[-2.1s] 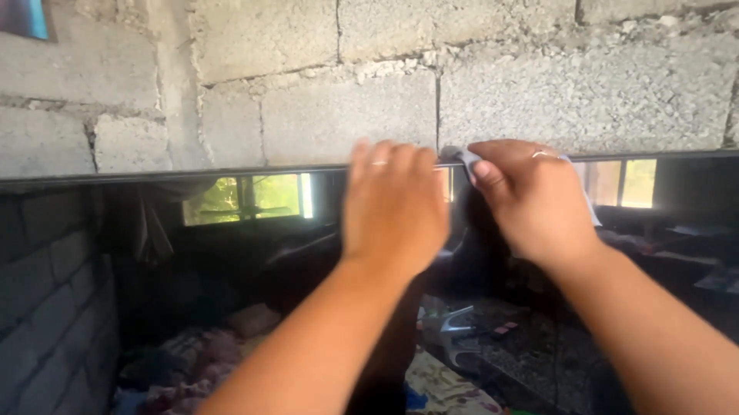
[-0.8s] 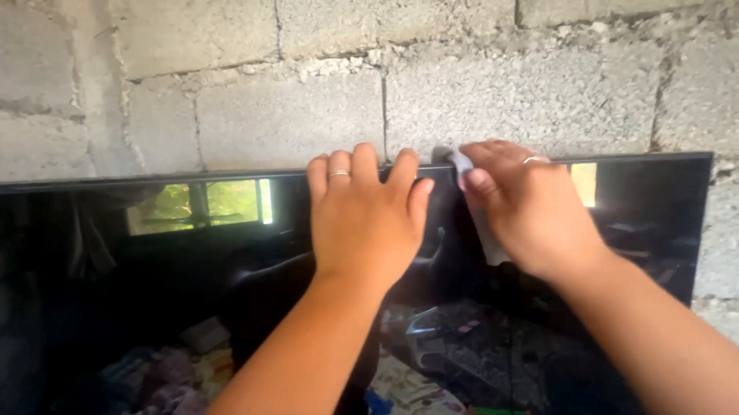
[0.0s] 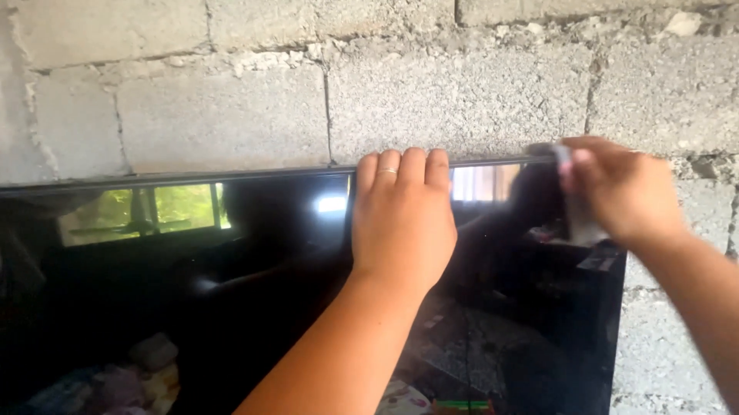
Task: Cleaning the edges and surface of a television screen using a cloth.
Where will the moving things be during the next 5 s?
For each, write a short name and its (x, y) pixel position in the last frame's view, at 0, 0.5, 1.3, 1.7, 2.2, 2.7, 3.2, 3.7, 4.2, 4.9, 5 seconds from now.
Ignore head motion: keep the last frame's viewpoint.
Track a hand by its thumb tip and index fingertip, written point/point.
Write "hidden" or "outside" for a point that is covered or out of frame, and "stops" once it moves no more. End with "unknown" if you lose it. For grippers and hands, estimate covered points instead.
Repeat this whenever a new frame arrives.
light grey cleaning cloth: (580, 196) (610, 199) (384, 181) (160, 194) (77, 214) (225, 206) (311, 197) (146, 221) (59, 216) (146, 225) (265, 210)
left hand: (437, 191)/(439, 155) (459, 187)/(445, 161) (332, 190)/(326, 159) (92, 183)/(92, 181) (4, 201)/(24, 189) (29, 194)/(24, 184) (17, 209)/(7, 185) (24, 213)/(16, 186) (17, 212)/(10, 178) (25, 214)/(16, 176) (29, 205)/(21, 174)
right hand: (576, 158)/(569, 148) (606, 151)/(602, 151) (389, 187)/(384, 157) (161, 201)/(159, 172) (63, 209)/(71, 177) (188, 173)/(211, 173) (278, 154)/(304, 181) (113, 195)/(130, 164) (36, 206)/(55, 175) (109, 198)/(125, 170) (222, 169)/(246, 171)

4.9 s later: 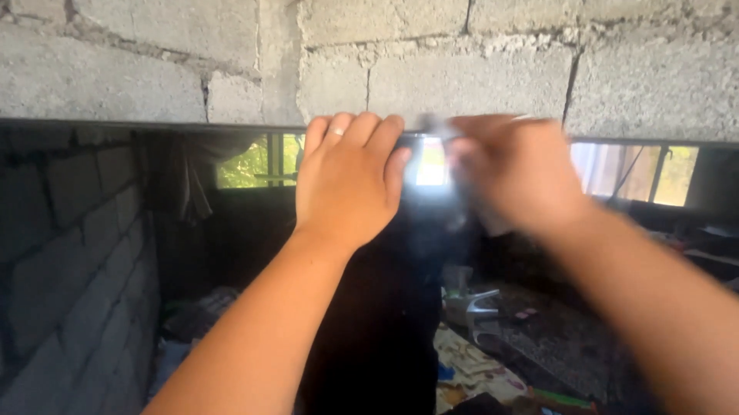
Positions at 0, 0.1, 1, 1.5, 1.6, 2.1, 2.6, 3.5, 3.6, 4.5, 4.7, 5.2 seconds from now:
light grey cleaning cloth: (473, 173) (554, 174) (524, 160) (597, 171) (586, 167) (450, 164) (312, 149) (269, 152) (310, 158) (247, 158) (263, 170) (176, 173)
left hand: (404, 153)/(399, 123) (404, 147)/(398, 122) (409, 144)/(402, 120) (403, 146)/(399, 108) (390, 146)/(390, 106) (240, 126)/(221, 121) (170, 118)/(165, 125) (181, 127)/(177, 133) (181, 127)/(177, 133) (167, 158)/(162, 96) (80, 138)/(69, 114) outside
right hand: (458, 147)/(458, 127) (528, 133)/(532, 138) (498, 130)/(503, 121) (591, 126)/(586, 129) (573, 126)/(575, 119) (436, 136)/(444, 160) (252, 131)/(270, 137) (224, 138)/(226, 118) (270, 147)/(272, 127) (189, 150)/(185, 128) (233, 149)/(223, 118) (139, 153)/(133, 124)

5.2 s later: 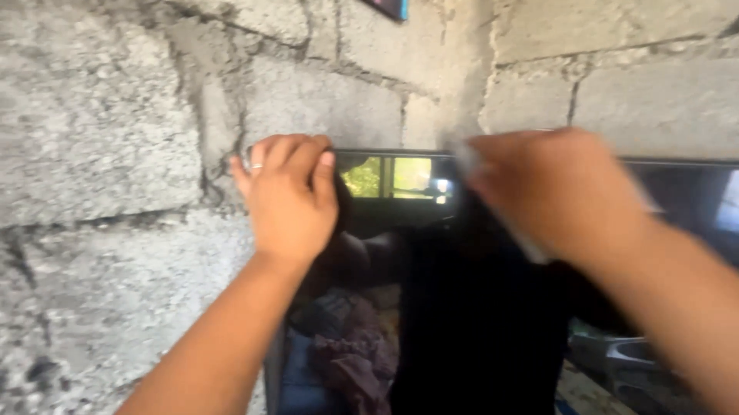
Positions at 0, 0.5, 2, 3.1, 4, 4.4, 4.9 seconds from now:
light grey cleaning cloth: (520, 202) (535, 202) (338, 189) (390, 199) (396, 238) (481, 221) (485, 272)
left hand: (328, 158)/(328, 148) (330, 159)/(331, 147) (267, 158)/(264, 121) (284, 164)/(296, 145) (338, 172)/(320, 135) (417, 183)/(410, 145) (442, 171)/(446, 147)
right hand: (481, 177)/(472, 147) (496, 174)/(498, 151) (296, 174)/(294, 150) (369, 245)/(341, 194) (357, 318)/(337, 252) (421, 316)/(411, 249) (437, 364)/(421, 276)

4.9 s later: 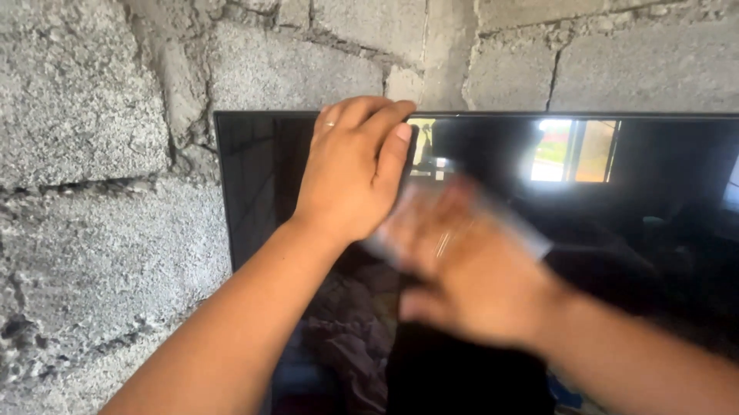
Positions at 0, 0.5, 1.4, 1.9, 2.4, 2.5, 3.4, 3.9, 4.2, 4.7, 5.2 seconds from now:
light grey cleaning cloth: (453, 225) (458, 277) (599, 298) (623, 323) (688, 323) outside outside outside outside outside outside
left hand: (404, 129)/(411, 108) (425, 114)/(411, 109) (701, 143)/(644, 125) outside/(689, 129) outside/(723, 125) outside outside outside outside outside outside
right hand: (409, 307)/(394, 230) (447, 368)/(417, 278) (575, 360)/(546, 292) (567, 398)/(546, 317) (604, 379)/(600, 305) (680, 341)/(679, 261) outside outside outside outside outside

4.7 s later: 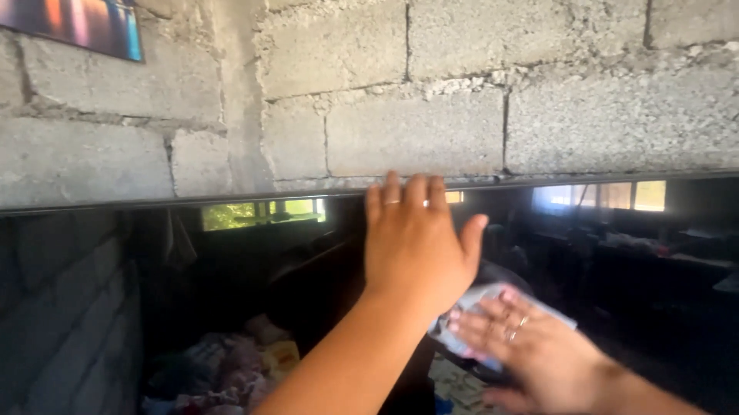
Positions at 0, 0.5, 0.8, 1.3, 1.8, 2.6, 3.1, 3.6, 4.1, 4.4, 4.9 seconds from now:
light grey cleaning cloth: (494, 323) (553, 307) (585, 298) (636, 300) (680, 282) outside outside (604, 211) (661, 215) (495, 216) (560, 208)
left hand: (478, 215)/(430, 176) (611, 212)/(551, 172) (658, 208)/(580, 174) (708, 220)/(636, 163) (727, 201)/(622, 175) outside/(637, 172) (644, 199)/(585, 178) (591, 191)/(556, 166) (437, 191)/(405, 197) (426, 198)/(402, 186) (420, 197)/(401, 174)
right hand: (492, 390)/(467, 311) (536, 356)/(524, 293) (562, 322)/(573, 261) (609, 321)/(630, 250) (644, 333)/(665, 255) outside outside/(725, 174) (598, 181)/(588, 166) (649, 176)/(642, 171) (475, 197)/(474, 171) (544, 167)/(552, 182)

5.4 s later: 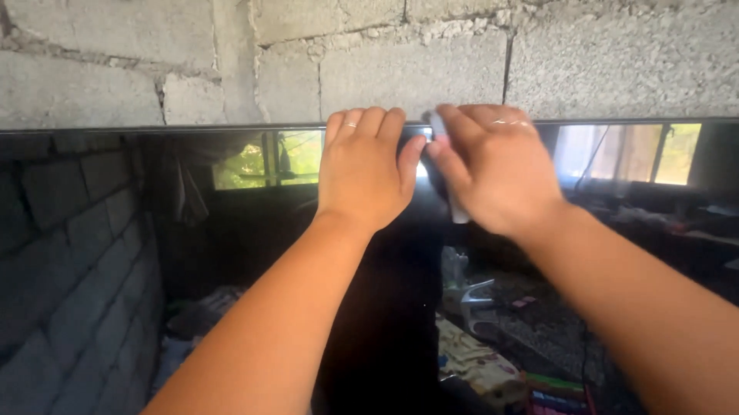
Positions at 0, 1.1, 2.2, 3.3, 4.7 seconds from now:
light grey cleaning cloth: (453, 164) (614, 172) (578, 159) (487, 159) (206, 178)
left hand: (420, 139)/(400, 117) (431, 147)/(413, 116) (269, 132)/(262, 126) (261, 134)/(257, 126) (161, 144)/(164, 137)
right hand: (442, 139)/(454, 104) (603, 115)/(599, 147) (530, 139)/(554, 130) (453, 144)/(472, 122) (179, 155)/(197, 123)

